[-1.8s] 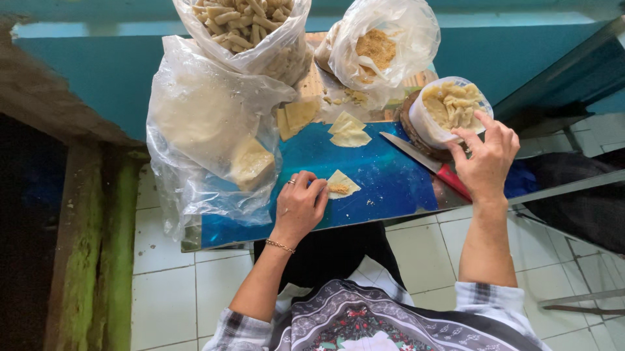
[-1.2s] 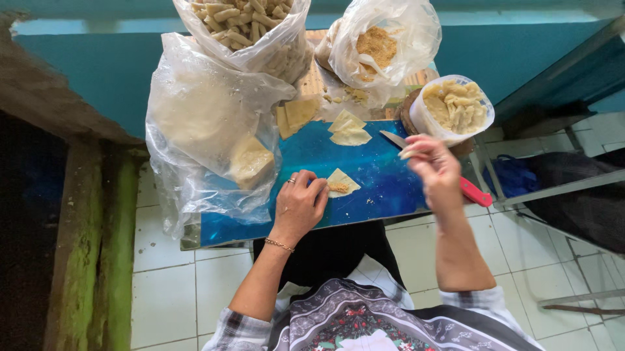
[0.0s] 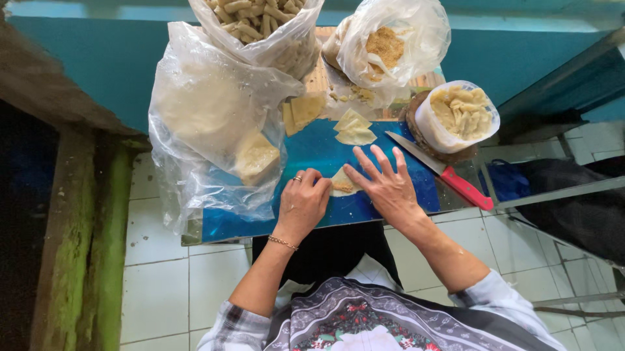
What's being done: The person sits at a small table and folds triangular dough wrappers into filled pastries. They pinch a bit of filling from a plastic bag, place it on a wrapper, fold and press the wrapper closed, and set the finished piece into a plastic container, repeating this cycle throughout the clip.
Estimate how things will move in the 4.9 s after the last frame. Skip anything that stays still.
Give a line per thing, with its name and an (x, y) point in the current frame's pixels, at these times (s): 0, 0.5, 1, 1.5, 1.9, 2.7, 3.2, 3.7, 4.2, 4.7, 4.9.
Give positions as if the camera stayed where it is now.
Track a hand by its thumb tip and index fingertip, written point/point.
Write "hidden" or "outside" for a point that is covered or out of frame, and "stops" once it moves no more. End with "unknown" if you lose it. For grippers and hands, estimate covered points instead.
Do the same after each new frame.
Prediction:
triangular dough wrapper with filling: (343, 182) (342, 183) (342, 183) (342, 182) (341, 178) (345, 183) (345, 182) (344, 183) (342, 182) (335, 72) (331, 8)
left hand: (329, 187)/(326, 187) (328, 188)/(323, 187) (332, 189)/(327, 186) (339, 200)/(339, 194) (337, 187)/(335, 186) (342, 192)/(339, 191) (343, 190)/(341, 186) (341, 188)/(339, 185) (340, 188)/(340, 177) (336, 182)/(335, 170) (336, 185)/(335, 179)
right hand: (369, 179)/(347, 164) (355, 187)/(361, 183) (354, 187)/(358, 178) (349, 202)/(349, 186) (344, 185)/(344, 182) (345, 192)/(351, 189) (348, 185)/(350, 182) (346, 190)/(349, 184) (351, 185)/(351, 180) (359, 140)/(359, 134) (344, 10)/(345, 7)

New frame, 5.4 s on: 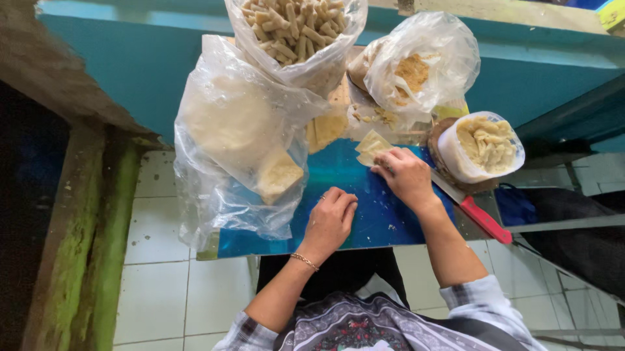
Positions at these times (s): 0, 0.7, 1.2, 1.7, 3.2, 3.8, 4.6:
triangular dough wrapper: (371, 158) (390, 166) (373, 203) stops
small white plastic spoon: (400, 84) (400, 84) (400, 84) (400, 84) (403, 79) (384, 185) (394, 184)
left hand: (354, 204)/(353, 202) (350, 200)/(349, 199) (356, 220)/(356, 213) (357, 220)/(357, 213) (360, 225)/(359, 216) (355, 213)/(358, 202) (355, 215)/(361, 201)
right hand: (371, 169)/(377, 162) (389, 160)/(391, 156) (460, 175)/(472, 158) (462, 180)/(460, 167) (412, 76)/(407, 76) (394, 181)/(391, 177) (411, 189)/(399, 175)

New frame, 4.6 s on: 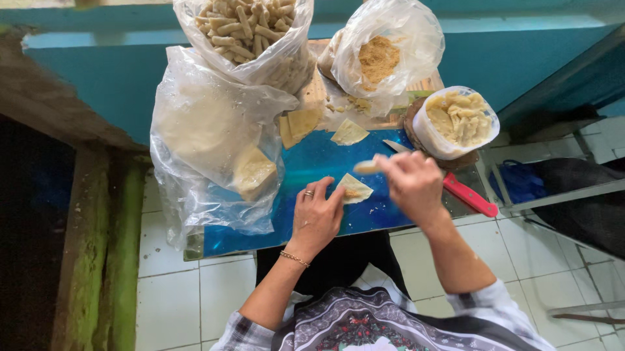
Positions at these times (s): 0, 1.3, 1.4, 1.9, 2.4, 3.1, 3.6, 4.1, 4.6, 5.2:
left hand: (339, 204)/(343, 189) (343, 195)/(339, 190) (348, 201)/(344, 191) (342, 193)/(341, 194) (343, 197)/(341, 190) (348, 200)/(346, 198) (345, 197)/(345, 190) (349, 194)/(342, 183) (339, 136)/(336, 127) (343, 127)/(340, 125)
right hand: (390, 172)/(376, 159) (361, 192)/(365, 180) (359, 198)/(361, 183) (351, 198)/(352, 193) (352, 210)/(353, 201) (355, 196)/(355, 193) (356, 207)/(354, 189) (356, 71)/(355, 74) (361, 128)/(368, 126) (358, 134)/(363, 129)

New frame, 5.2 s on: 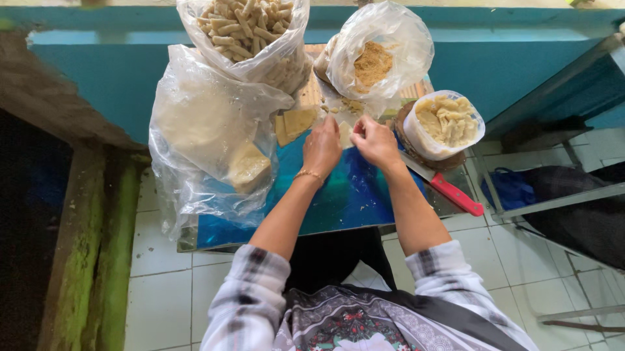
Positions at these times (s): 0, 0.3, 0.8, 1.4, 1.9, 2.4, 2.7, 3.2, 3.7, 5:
triangular dough wrapper: (346, 135) (343, 183) stops
small white plastic spoon: hidden hidden hidden hidden hidden hidden hidden (390, 65) (355, 172) (372, 73)
left hand: (337, 128)/(334, 127) (332, 183)/(329, 184) (322, 194)/(330, 185) (323, 200)/(330, 191) (325, 202)/(330, 193) (327, 203)/(331, 193) (328, 201)/(332, 194) (326, 197)/(330, 191) (331, 188)/(338, 179) (335, 193)/(328, 190)
right hand: (352, 136)/(356, 132) (355, 186)/(360, 181) (446, 153)/(450, 150) (366, 188)/(343, 172) (384, 87)/(383, 77) (353, 58)/(374, 53) (375, 53)/(375, 50) (405, 65)/(400, 66) (371, 174)/(368, 169) (362, 184)/(370, 182)

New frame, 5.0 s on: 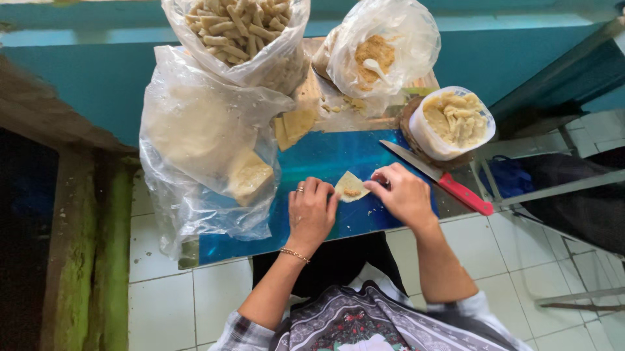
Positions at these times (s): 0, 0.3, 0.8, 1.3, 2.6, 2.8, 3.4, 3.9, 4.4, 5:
left hand: (338, 195)/(331, 193) (339, 191)/(332, 191) (344, 199)/(339, 195) (346, 197)/(340, 197) (347, 197)/(344, 198) (344, 189)/(342, 189) (332, 189)/(336, 177) (328, 195)/(331, 190) stops
right hand: (366, 185)/(373, 182) (360, 188)/(366, 183) (355, 204)/(354, 187) (352, 200)/(356, 197) (355, 193)/(357, 188) (354, 202)/(358, 194) (353, 194)/(352, 177) (293, 9)/outside (304, 133)/(299, 125) (289, 146)/(288, 137)

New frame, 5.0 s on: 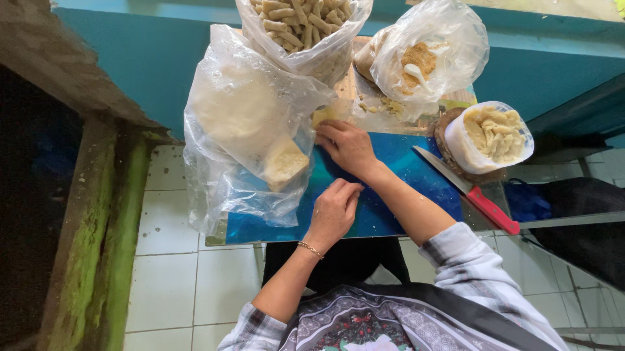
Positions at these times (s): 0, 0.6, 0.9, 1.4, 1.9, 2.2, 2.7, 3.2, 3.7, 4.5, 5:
stack of dough wrappers: (326, 117) (345, 121) (355, 163) (356, 181) (361, 194) (346, 198) (353, 200) (351, 200) (351, 200) (350, 196) (353, 200)
thin triangular dough wrapper: hidden hidden hidden hidden (372, 190) (404, 153) (373, 151) (373, 152) (365, 154) (376, 146) (376, 146)
left hand: (358, 193)/(360, 189) (343, 179)/(346, 173) (344, 169)/(347, 159) (358, 183)/(351, 174) (355, 194)/(352, 185) (340, 196)/(336, 187) (348, 197)/(345, 188) (345, 197)/(343, 189) (345, 197)/(344, 188) (343, 202)/(345, 185) (344, 203)/(345, 190)
right hand: (319, 140)/(319, 131) (357, 122)/(353, 116) (356, 182)/(359, 168) (364, 194)/(365, 183) (385, 185)/(378, 183) (413, 146)/(410, 144) (377, 175)/(372, 159) (378, 165)/(389, 159) (367, 141)/(369, 138) (358, 200)/(360, 192) (368, 198)/(362, 193)

